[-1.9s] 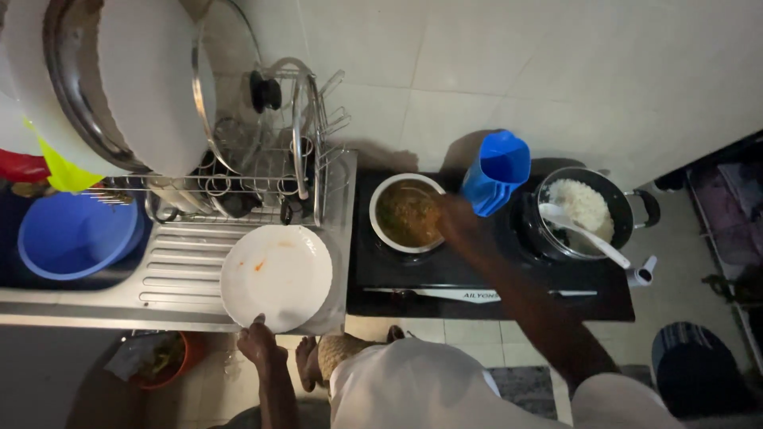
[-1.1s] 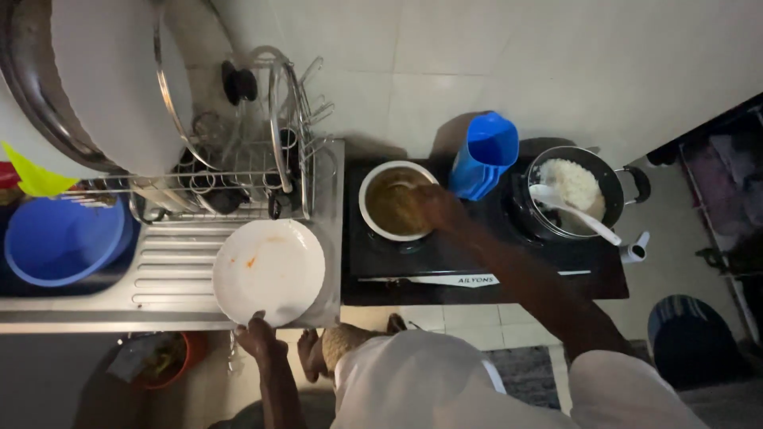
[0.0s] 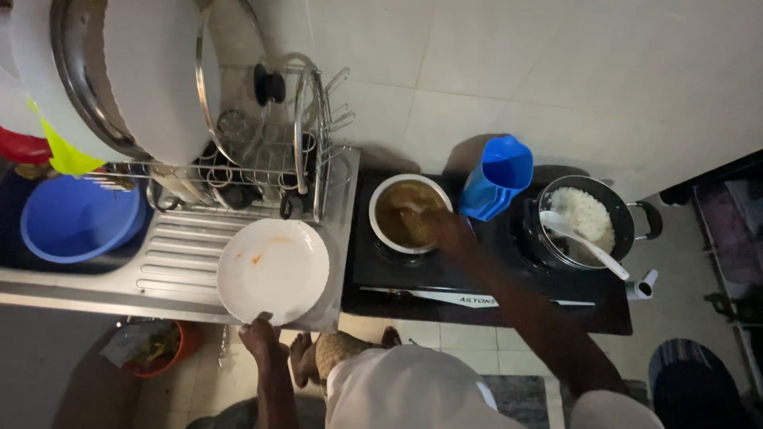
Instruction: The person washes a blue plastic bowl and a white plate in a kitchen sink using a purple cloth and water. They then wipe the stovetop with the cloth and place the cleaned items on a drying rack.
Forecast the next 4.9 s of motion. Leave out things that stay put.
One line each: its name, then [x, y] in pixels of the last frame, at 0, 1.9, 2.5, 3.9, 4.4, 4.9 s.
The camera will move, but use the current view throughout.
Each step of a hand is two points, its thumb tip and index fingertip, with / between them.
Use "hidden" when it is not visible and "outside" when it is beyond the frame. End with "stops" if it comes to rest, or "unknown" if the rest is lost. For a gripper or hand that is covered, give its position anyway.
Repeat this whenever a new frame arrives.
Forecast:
metal spoon: [415, 207] [430, 221] [420, 205] [408, 215] [436, 213] [430, 214]
left hand: [272, 317]/[264, 316] [268, 326]/[264, 322] [270, 324]/[264, 324] [262, 316]/[243, 321] [250, 319]/[232, 327] [248, 318]/[230, 326]
right hand: [429, 223]/[422, 212] [447, 228]/[445, 230] [427, 221]/[427, 205] [419, 238]/[414, 224] [450, 234]/[438, 215] [440, 239]/[432, 221]

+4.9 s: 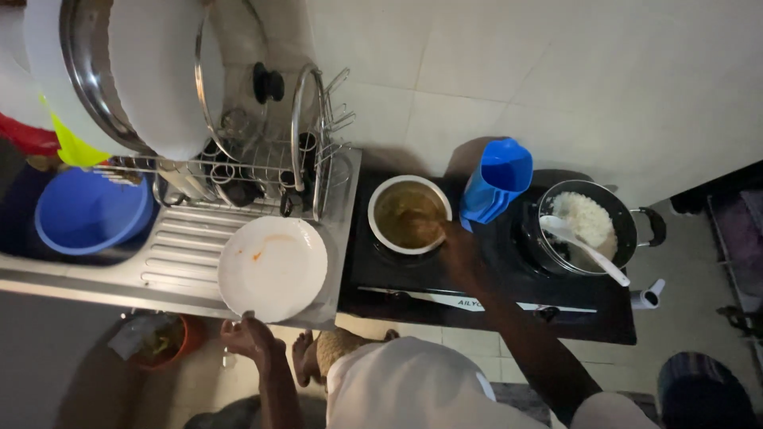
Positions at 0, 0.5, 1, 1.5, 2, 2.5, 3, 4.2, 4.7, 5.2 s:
white plate: [272, 269] [272, 269] [272, 269] [272, 269] [272, 269] [272, 269] [272, 269] [274, 269] [285, 260] [184, 294]
blue plastic jug: [497, 180] [497, 180] [497, 180] [497, 180] [497, 180] [497, 180] [497, 180] [499, 182] [527, 174] [442, 215]
metal spoon: [429, 219] [436, 219] [438, 217] [434, 213] [421, 227] [431, 216] [406, 183] [412, 187] stops
left hand: [246, 315]/[229, 321] [248, 309]/[233, 316] [251, 316]/[231, 320] [255, 314]/[235, 321] [261, 307]/[244, 317] [263, 308]/[249, 318] [257, 332]/[241, 342] [255, 311]/[251, 319] [273, 302]/[269, 296] [203, 348]/[199, 348]
right hand: [438, 244]/[431, 226] [459, 256]/[449, 227] [459, 261]/[452, 227] [456, 251]/[448, 229] [432, 256]/[423, 236] [438, 231]/[428, 213] [411, 178]/[405, 168] [485, 205]/[500, 208] [536, 210]/[540, 208] [484, 217]/[471, 216]

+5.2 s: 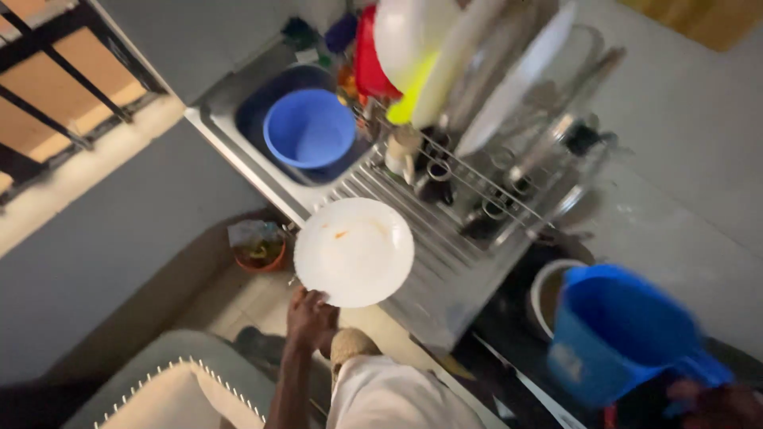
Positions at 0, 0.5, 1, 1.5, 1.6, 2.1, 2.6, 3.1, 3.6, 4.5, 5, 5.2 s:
white plate: [354, 251] [281, 126] [295, 109] [299, 112] [301, 115] [300, 131] [311, 125] [313, 131] [314, 127] [325, 116] [326, 128] [322, 127]
blue plastic jug: [626, 337] [319, 188] [283, 136] [276, 124] [274, 124] [272, 123] [269, 113] [271, 99] [276, 103] [283, 96] [300, 98] [309, 99]
left hand: [332, 300]/[329, 298] [243, 138]/[247, 140] [256, 102]/[270, 117] [268, 99]/[280, 121] [271, 104]/[280, 124] [275, 128]/[278, 132] [285, 112]/[284, 113] [297, 111]/[289, 106] [298, 109]/[294, 105] [306, 102]/[312, 95] [310, 108]/[314, 98] [313, 109]/[318, 96]
right hand: [680, 374]/[652, 357] [324, 190]/[344, 198] [260, 125]/[286, 126] [251, 113]/[274, 112] [250, 113]/[273, 112] [246, 109]/[271, 109] [247, 96]/[273, 99] [244, 76]/[272, 77] [249, 75]/[278, 75] [252, 61]/[281, 62] [258, 58]/[279, 63] [264, 60]/[274, 67]

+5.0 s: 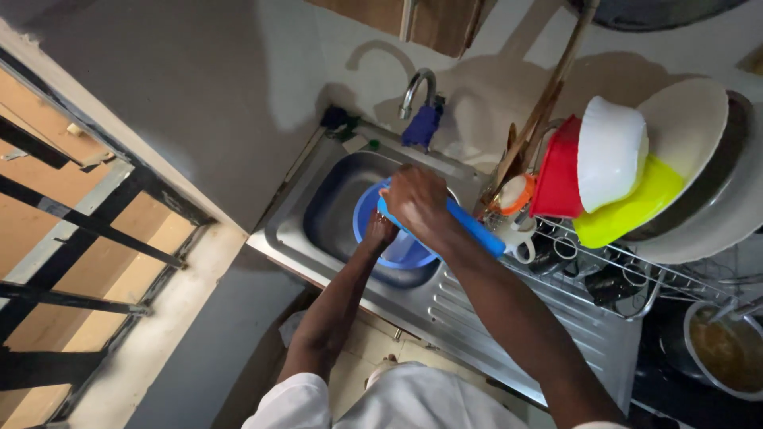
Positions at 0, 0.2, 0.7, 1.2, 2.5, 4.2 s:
white plate: [417, 220] [409, 220] [407, 217] [383, 214] [361, 220] [362, 179]
blue plastic jug: [446, 223] [447, 219] [444, 244] [585, 306] [603, 269] [603, 269]
left hand: [400, 206]/[398, 192] [400, 205]/[399, 189] [393, 197]/[393, 180] [352, 204]/[354, 204] [331, 204]/[333, 204] [333, 161]/[323, 159]
right hand: [384, 189]/[405, 187] [382, 186]/[390, 189] [421, 221]/[449, 220] [566, 352]/[583, 362] [379, 197]/[375, 197] [383, 219]/[380, 210]

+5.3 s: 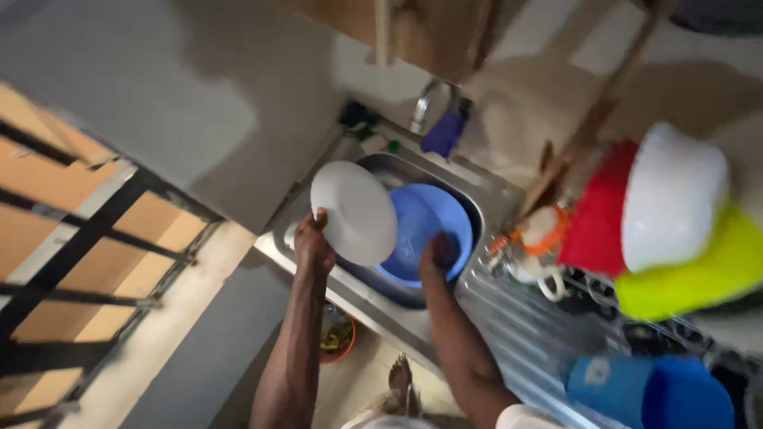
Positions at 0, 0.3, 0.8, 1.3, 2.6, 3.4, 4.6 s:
white plate: [354, 213] [347, 210] [374, 210] [349, 199] [349, 219] [379, 195] [393, 203]
left hand: [324, 204]/[326, 204] [328, 195]/[321, 198] [344, 206]/[348, 206] [324, 199]/[326, 197] [321, 212]/[315, 210] [355, 207]/[356, 201] [344, 219]/[345, 212]
right hand: [415, 236]/[421, 239] [390, 199]/[388, 201] [393, 188]/[394, 181] [417, 218]/[406, 212] [401, 207]/[402, 208] [424, 199]/[419, 189] [428, 218]/[437, 210]

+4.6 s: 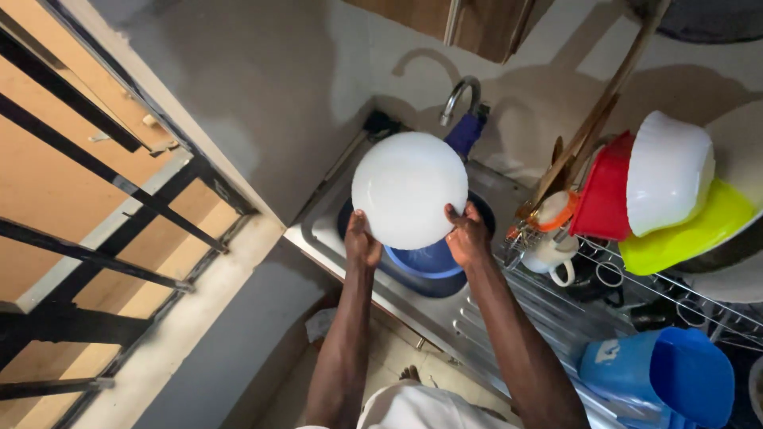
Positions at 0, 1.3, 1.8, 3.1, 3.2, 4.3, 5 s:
white plate: [409, 191] [401, 223] [354, 210] [551, 366] [553, 365] [577, 360] [577, 360]
blue plastic jug: [658, 374] [658, 374] [658, 374] outside outside outside outside
left hand: [363, 206]/[364, 201] [376, 223]/[373, 221] [349, 237]/[341, 222] [522, 349]/[516, 357] [524, 349]/[517, 359] [531, 356]/[511, 339] [461, 341]/[455, 332]
right hand: [441, 202]/[449, 197] [429, 268]/[424, 254] [443, 283]/[449, 253] outside outside outside outside

